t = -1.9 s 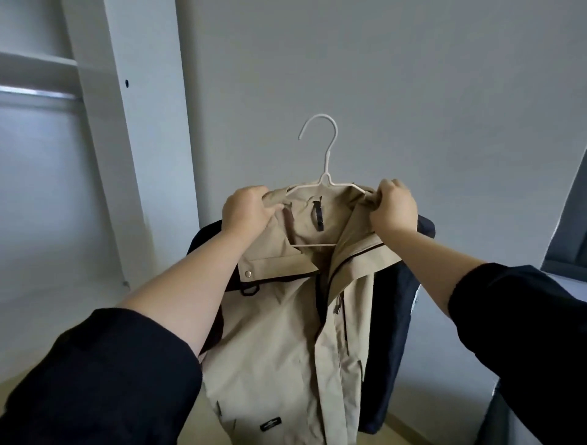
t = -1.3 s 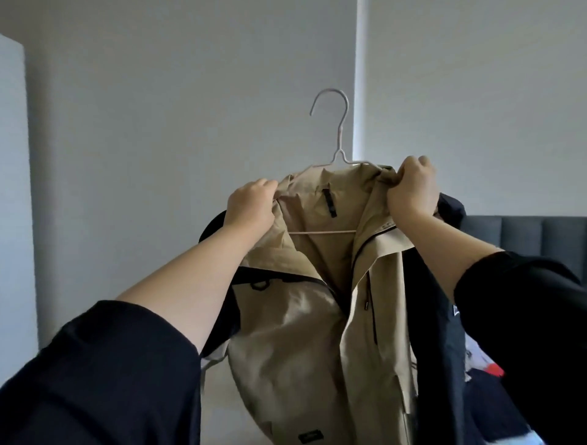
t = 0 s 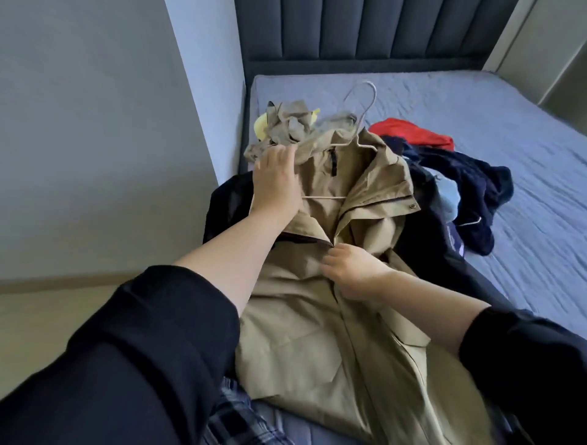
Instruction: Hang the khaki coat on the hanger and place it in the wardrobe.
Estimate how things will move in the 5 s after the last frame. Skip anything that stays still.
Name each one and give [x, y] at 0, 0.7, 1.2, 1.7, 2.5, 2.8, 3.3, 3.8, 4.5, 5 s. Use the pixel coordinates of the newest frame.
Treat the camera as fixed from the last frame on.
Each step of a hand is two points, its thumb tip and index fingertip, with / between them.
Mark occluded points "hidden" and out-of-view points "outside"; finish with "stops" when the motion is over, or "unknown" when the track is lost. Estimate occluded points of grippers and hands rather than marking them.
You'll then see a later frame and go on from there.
khaki and black coat: [339, 284] [338, 293] [340, 296] [336, 293] [334, 293] [332, 293] [329, 294] [324, 297] [323, 289] [325, 287]
pale pink wire hanger: [354, 143] [313, 178] stops
left hand: [290, 171]/[292, 150] [336, 314]/[316, 279] [339, 329]/[321, 280] [340, 298]/[325, 295] [341, 298]/[325, 310] [344, 292]/[324, 302] [330, 263]/[321, 275] [308, 283]/[308, 288] [312, 239]/[309, 244] [307, 249]/[306, 255]
right hand: [338, 272]/[332, 275] [333, 291]/[350, 299] [349, 281]/[347, 290] [342, 258]/[341, 271] [343, 241]/[337, 254] [346, 246]/[340, 258] [344, 238]/[337, 251] [342, 215]/[332, 228] [340, 201]/[331, 216] [357, 178]/[351, 178]

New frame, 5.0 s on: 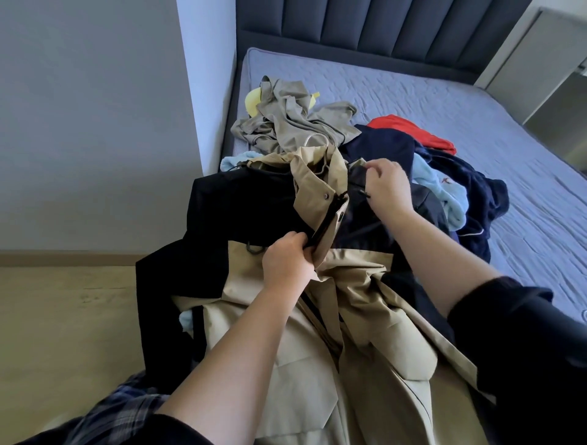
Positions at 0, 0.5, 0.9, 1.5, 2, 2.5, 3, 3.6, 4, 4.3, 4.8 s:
khaki and black coat: [323, 294] [321, 292] [323, 290] [321, 277] [130, 123] hidden hidden hidden hidden hidden hidden
pale pink wire hanger: [325, 161] [325, 161] [334, 158] [386, 75] hidden hidden hidden hidden hidden hidden hidden
left hand: [305, 247]/[303, 253] [309, 249]/[305, 257] [321, 223]/[313, 214] [334, 165]/[316, 124] unknown
right hand: [374, 169]/[364, 169] [354, 189]/[358, 187] [376, 154]/[372, 166] [414, 83]/[405, 125] unknown

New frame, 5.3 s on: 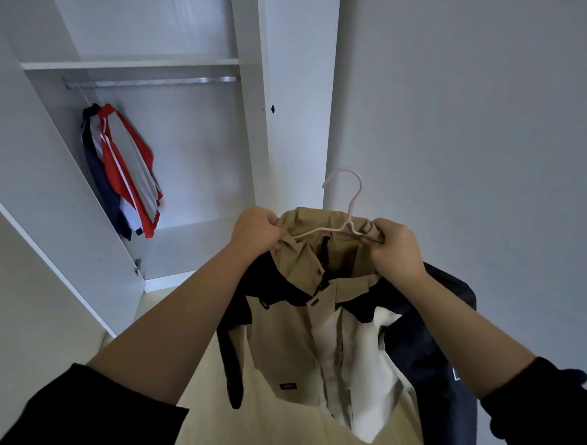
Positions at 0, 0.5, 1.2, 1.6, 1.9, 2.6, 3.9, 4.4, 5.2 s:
khaki and black coat: [326, 321] [327, 345] [316, 372] [319, 380] [318, 372] [279, 321] [195, 203] [178, 169] [168, 174]
pale pink wire hanger: [349, 224] [369, 268] [368, 294] [374, 302] [349, 301] [256, 229] [144, 119] [128, 95] [124, 91]
left hand: [281, 230]/[279, 234] [300, 276]/[302, 265] [317, 311]/[303, 301] [323, 302]/[312, 309] [298, 293]/[293, 304] [238, 257]/[226, 271] [145, 133]/[152, 137] [130, 112]/[136, 115] [131, 119]/[136, 121]
right hand: [366, 236]/[370, 243] [393, 293]/[381, 288] [395, 284]/[380, 279] [378, 287]/[371, 290] [380, 291]/[371, 315] [291, 250]/[302, 266] [165, 139]/[166, 142] [144, 109]/[147, 110] [137, 124]/[140, 125]

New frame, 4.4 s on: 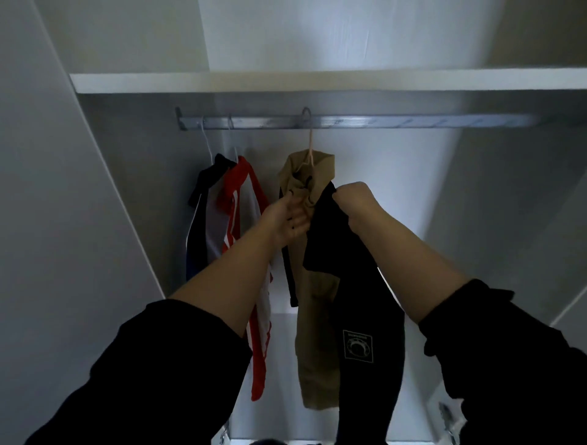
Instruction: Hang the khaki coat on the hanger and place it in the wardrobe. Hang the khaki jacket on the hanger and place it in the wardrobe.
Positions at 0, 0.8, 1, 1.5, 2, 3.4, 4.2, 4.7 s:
khaki and black coat: [335, 284] [309, 283] [308, 283] [305, 271] [305, 271] hidden hidden hidden
pale pink wire hanger: [310, 158] [294, 146] [297, 146] [307, 157] [307, 157] hidden hidden hidden
left hand: [297, 194]/[309, 202] [287, 198]/[294, 201] [294, 205]/[297, 207] [413, 315]/[389, 270] unknown
right hand: [336, 193]/[333, 192] [304, 221]/[305, 217] [329, 243]/[323, 239] [483, 321]/[480, 288] unknown

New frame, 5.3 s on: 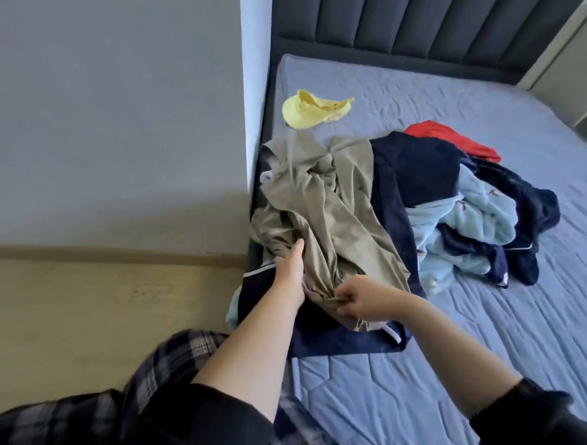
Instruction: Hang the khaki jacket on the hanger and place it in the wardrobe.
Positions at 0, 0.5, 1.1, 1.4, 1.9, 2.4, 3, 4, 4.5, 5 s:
thin khaki jacket: [326, 225] [329, 266] [340, 266] [338, 270] [347, 278] [347, 276] [359, 286] [326, 285] [337, 296] [337, 296]
left hand: [306, 242]/[295, 253] [281, 266]/[256, 239] [303, 267]/[297, 275] [311, 263]/[309, 271] [307, 245]/[303, 262] [304, 245]/[296, 264] [295, 241]/[290, 262] [281, 279]/[270, 253] [309, 288]/[290, 301] [316, 260]/[297, 257]
right hand: [340, 310]/[353, 306] [344, 304]/[349, 278] [349, 282]/[377, 252] [360, 298]/[360, 286] [388, 291]/[398, 312] [412, 256]/[395, 271] [440, 284]/[429, 290] [329, 234]/[329, 210] [402, 248]/[400, 246] [341, 252]/[353, 248]

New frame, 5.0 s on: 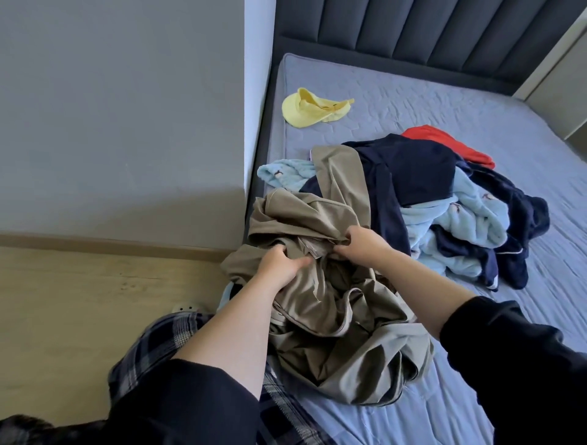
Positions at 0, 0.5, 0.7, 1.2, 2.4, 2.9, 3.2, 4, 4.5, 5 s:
thin khaki jacket: [330, 289] [324, 292] [274, 262] hidden hidden outside outside outside outside outside
left hand: [310, 255]/[292, 253] [253, 187]/[266, 193] [121, 29]/[145, 24] unknown
right hand: [336, 249]/[347, 245] [299, 189]/[283, 182] [182, 45]/[155, 33] unknown

